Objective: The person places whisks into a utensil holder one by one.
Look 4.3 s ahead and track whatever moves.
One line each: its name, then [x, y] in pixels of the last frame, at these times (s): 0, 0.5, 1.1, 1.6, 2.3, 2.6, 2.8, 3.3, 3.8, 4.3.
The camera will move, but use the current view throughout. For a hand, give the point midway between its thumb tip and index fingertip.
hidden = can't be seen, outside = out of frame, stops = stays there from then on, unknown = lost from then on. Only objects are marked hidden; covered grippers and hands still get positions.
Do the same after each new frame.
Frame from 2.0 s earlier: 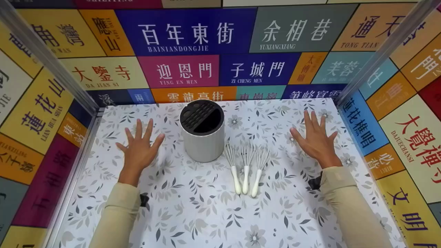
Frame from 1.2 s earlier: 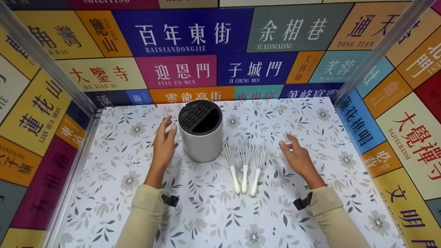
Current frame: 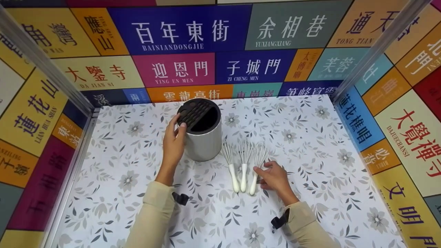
white-handled whisk: [258, 167] [258, 167] [258, 166] [257, 160] [248, 140] [243, 131] [239, 124] [227, 106] [211, 96] [201, 106]
right hand: [263, 162] [260, 168] [260, 165] [260, 159] [250, 142] [245, 133] [241, 125] [229, 110] [213, 101] [205, 110]

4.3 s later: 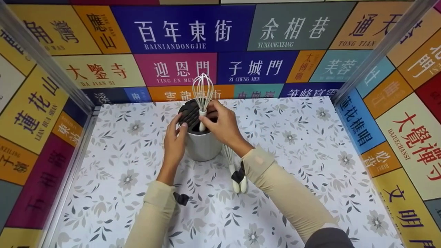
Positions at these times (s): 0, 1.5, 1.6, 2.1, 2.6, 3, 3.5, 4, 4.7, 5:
white-handled whisk: [203, 106] [195, 125] [196, 125] [199, 127] [200, 127] [205, 126] stops
right hand: [206, 110] [204, 118] [204, 119] [207, 120] [209, 119] [217, 119] [228, 120] [244, 122] [256, 137] [257, 143]

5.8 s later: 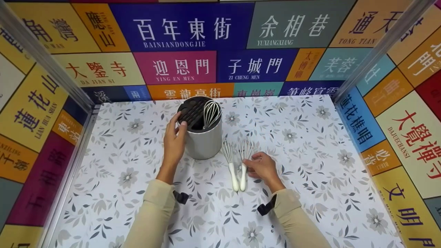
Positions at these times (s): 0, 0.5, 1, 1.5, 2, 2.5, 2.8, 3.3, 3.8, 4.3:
white-handled whisk: [244, 163] [244, 164] [244, 164] [245, 164] [245, 159] [244, 151] [244, 144] [241, 131] [238, 111] [240, 93]
right hand: [251, 155] [249, 159] [248, 161] [248, 162] [248, 157] [247, 148] [246, 142] [244, 131] [240, 112] [242, 94]

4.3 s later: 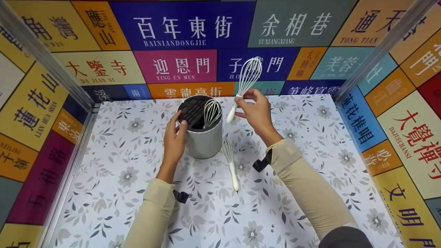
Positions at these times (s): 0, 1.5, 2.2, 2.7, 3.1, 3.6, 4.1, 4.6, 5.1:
white-handled whisk: [240, 92] [226, 88] [223, 96] [221, 99] [220, 102] [217, 104] stops
right hand: [242, 93] [226, 90] [225, 92] [226, 93] [226, 93] [226, 93] [226, 97] [227, 103] [236, 113]

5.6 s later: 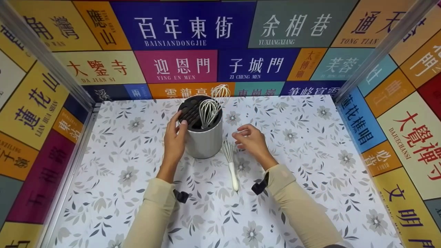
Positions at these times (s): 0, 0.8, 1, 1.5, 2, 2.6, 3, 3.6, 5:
white-handled whisk: [232, 163] [232, 163] [232, 163] [231, 164] [231, 164] [232, 164] [233, 163] [233, 155] [225, 110]
right hand: [239, 129] [236, 148] [235, 153] [234, 159] [234, 163] [235, 163] [236, 161] [236, 152] [228, 110]

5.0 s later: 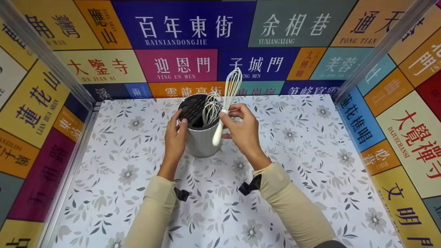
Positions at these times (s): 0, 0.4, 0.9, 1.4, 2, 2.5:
white-handled whisk: [225, 108] [218, 100] [210, 97] [203, 106] [201, 116] [198, 120]
right hand: [228, 109] [220, 101] [212, 99] [207, 105] [205, 113] [206, 114]

